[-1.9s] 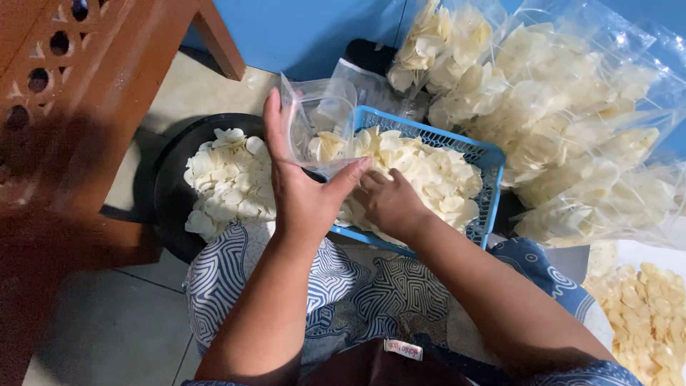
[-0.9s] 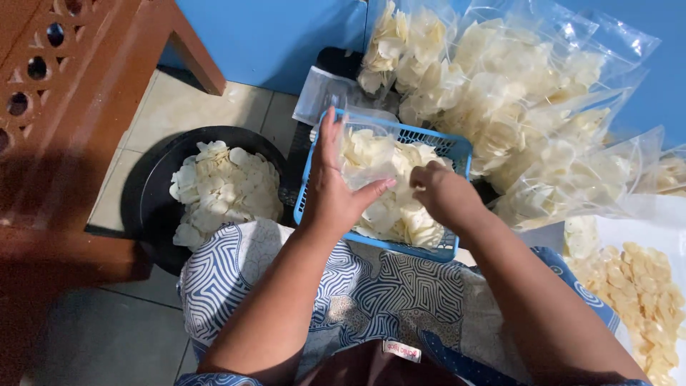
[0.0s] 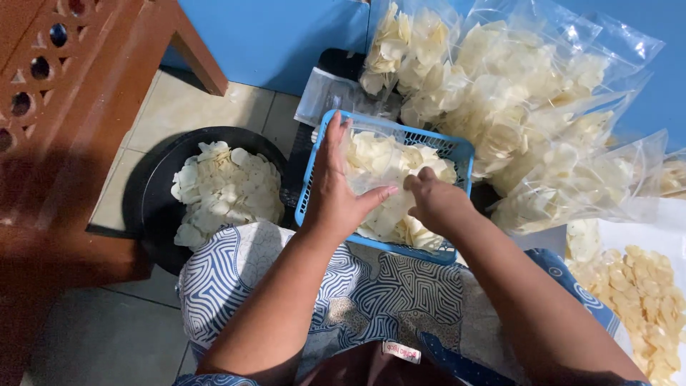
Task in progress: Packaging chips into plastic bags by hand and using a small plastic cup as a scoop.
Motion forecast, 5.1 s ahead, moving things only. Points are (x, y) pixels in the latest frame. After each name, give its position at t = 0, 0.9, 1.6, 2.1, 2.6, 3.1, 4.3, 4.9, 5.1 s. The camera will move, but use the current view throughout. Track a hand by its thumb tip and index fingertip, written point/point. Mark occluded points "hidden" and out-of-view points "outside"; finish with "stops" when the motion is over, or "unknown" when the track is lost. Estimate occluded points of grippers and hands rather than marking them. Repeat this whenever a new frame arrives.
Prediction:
left hand: (395, 192)/(337, 114) (394, 191)/(338, 116) (391, 191)/(335, 116) (393, 194)/(340, 116) (401, 204)/(352, 121) (393, 191)/(339, 116) stops
right hand: (414, 214)/(412, 189) (446, 139)/(445, 134) (416, 191)/(421, 184) (422, 195)/(419, 193) (412, 153)/(398, 128) (415, 204)/(407, 186) (420, 144)/(405, 131) (425, 187)/(427, 165) (429, 181)/(431, 174)

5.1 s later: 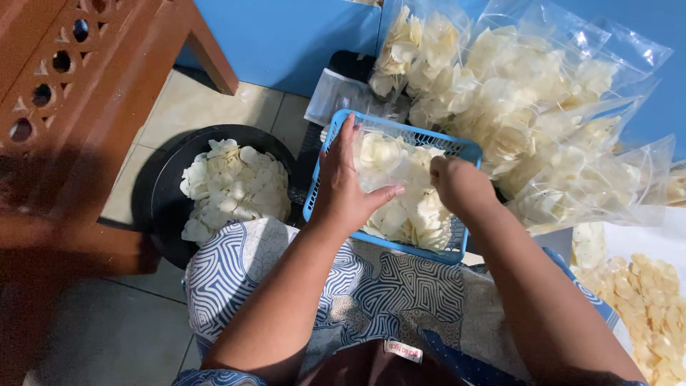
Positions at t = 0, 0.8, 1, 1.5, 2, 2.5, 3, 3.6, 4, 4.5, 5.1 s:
clear plastic bag: (382, 158) (386, 159) (380, 155) (372, 153) (378, 156) (382, 157) (323, 130) (347, 135) (362, 144) (392, 166) (381, 159)
left hand: (400, 192)/(352, 117) (406, 197)/(360, 116) (402, 192)/(353, 114) (397, 188)/(342, 117) (398, 191)/(348, 117) (403, 199)/(356, 118) (361, 149)/(283, 108) (382, 164)/(309, 105) (399, 177)/(328, 111) (417, 202)/(376, 124) (409, 193)/(357, 119)
right hand: (435, 182)/(437, 176) (438, 145)/(407, 123) (443, 148)/(425, 130) (398, 188)/(402, 186) (436, 153)/(448, 142) (423, 140)/(428, 108) (372, 208)/(375, 157) (409, 199)/(404, 190) (417, 204)/(411, 201) (465, 136)/(472, 137) (451, 140)/(445, 130)

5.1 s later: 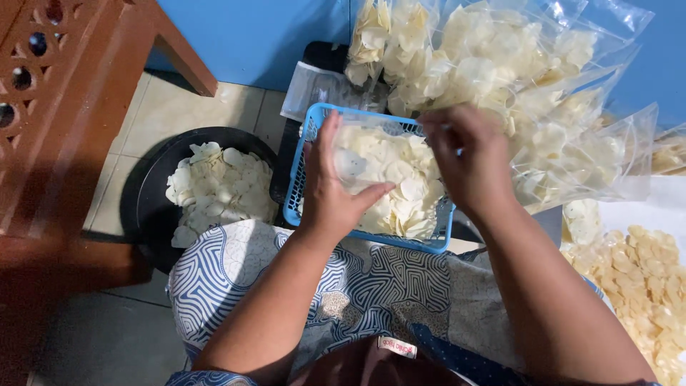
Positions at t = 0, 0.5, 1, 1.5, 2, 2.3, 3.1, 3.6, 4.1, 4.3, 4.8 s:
clear plastic bag: (361, 153) (362, 152) (365, 155) (360, 152) (343, 144) (346, 145) (357, 148) (323, 136) (361, 155) (365, 161) (375, 166)
pale round chip: hidden hidden hidden hidden hidden hidden hidden hidden hidden (437, 107) (378, 173)
left hand: (394, 187)/(332, 113) (391, 185)/(327, 112) (395, 193)/(338, 116) (392, 187)/(330, 115) (378, 176)/(304, 109) (380, 179)/(306, 111) (389, 178)/(321, 110) (368, 157)/(283, 102) (386, 191)/(325, 108) (392, 195)/(336, 111) (394, 212)/(354, 114)
right hand: (432, 128)/(425, 118) (417, 182)/(412, 167) (450, 107)/(458, 114) (416, 156)/(408, 144) (416, 170)/(409, 167) (427, 139)/(423, 128) (418, 122)/(408, 108) (402, 198)/(384, 194) (415, 167)/(410, 155) (459, 107)/(453, 108) (394, 155)/(403, 167)

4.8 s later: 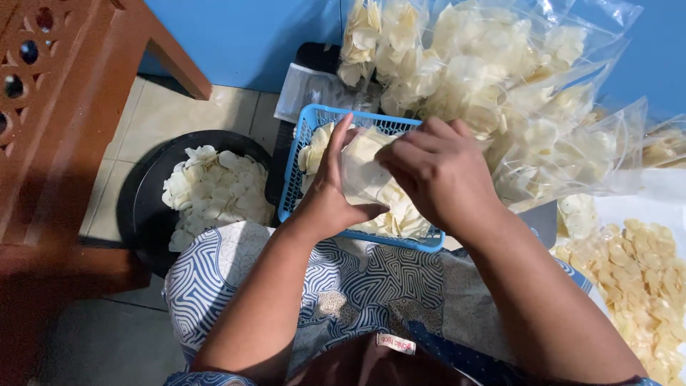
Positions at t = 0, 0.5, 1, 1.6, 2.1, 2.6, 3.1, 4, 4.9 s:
clear plastic bag: (369, 167) (328, 141) (330, 141) (336, 145) (357, 156) (353, 153) (354, 156) (336, 142) (330, 143)
pale round chip: hidden hidden hidden (406, 163) (403, 125) hidden hidden hidden hidden
left hand: (389, 212)/(347, 116) (360, 169)/(291, 107) (364, 168)/(291, 105) (369, 176)/(302, 111) (385, 194)/(330, 118) (376, 188)/(321, 116) (377, 191)/(320, 118) (367, 173)/(298, 108) (362, 174)/(292, 112)
right hand: (386, 156)/(395, 167) (411, 152)/(409, 152) (419, 213)/(422, 204) (425, 160)/(424, 156) (431, 123)/(421, 122) (411, 160)/(403, 158) (404, 165)/(406, 161) (403, 133)/(396, 125) (379, 182)/(370, 168)

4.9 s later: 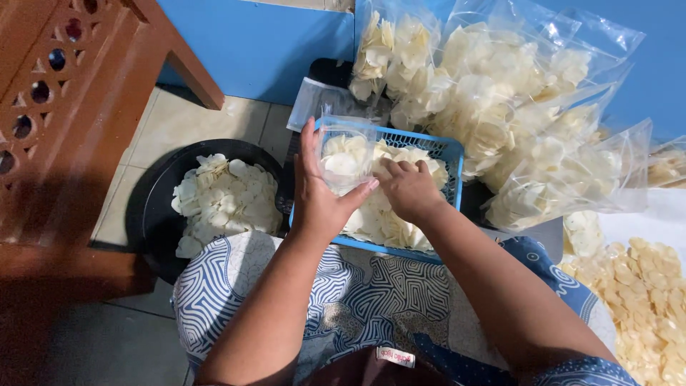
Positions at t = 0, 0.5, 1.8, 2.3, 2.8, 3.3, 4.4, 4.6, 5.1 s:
clear plastic bag: (345, 153) (351, 156) (370, 165) (367, 163) (368, 164) (373, 169) (357, 155) (341, 149) (343, 148)
left hand: (375, 185)/(310, 122) (380, 190)/(318, 123) (393, 204)/(341, 130) (391, 196)/(338, 126) (390, 197)/(335, 126) (394, 204)/(345, 129) (386, 190)/(328, 126) (377, 178)/(311, 122) (377, 178)/(311, 122)
right hand: (388, 192)/(379, 178) (410, 171)/(405, 156) (398, 140)/(392, 119) (415, 175)/(421, 169) (424, 162)/(414, 159) (410, 150)/(404, 136) (418, 178)/(418, 169) (421, 165)/(418, 158) (431, 191)/(430, 185)

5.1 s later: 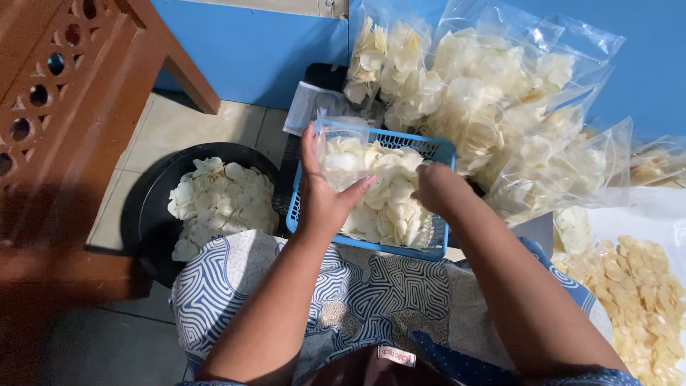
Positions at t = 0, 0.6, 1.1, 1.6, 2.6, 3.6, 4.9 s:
clear plastic bag: (342, 151) (333, 152) (343, 156) (366, 164) (352, 159) (373, 171) (377, 170)
left hand: (376, 181)/(311, 126) (366, 173)/(300, 126) (376, 186)/(307, 127) (386, 201)/(335, 127) (379, 190)/(316, 130) (397, 202)/(355, 139) (391, 208)/(352, 138)
right hand: (428, 193)/(427, 188) (402, 173)/(396, 157) (402, 162)/(402, 156) (414, 117)/(415, 109) (422, 159)/(429, 157) (396, 158)/(378, 151) (414, 157)/(408, 147)

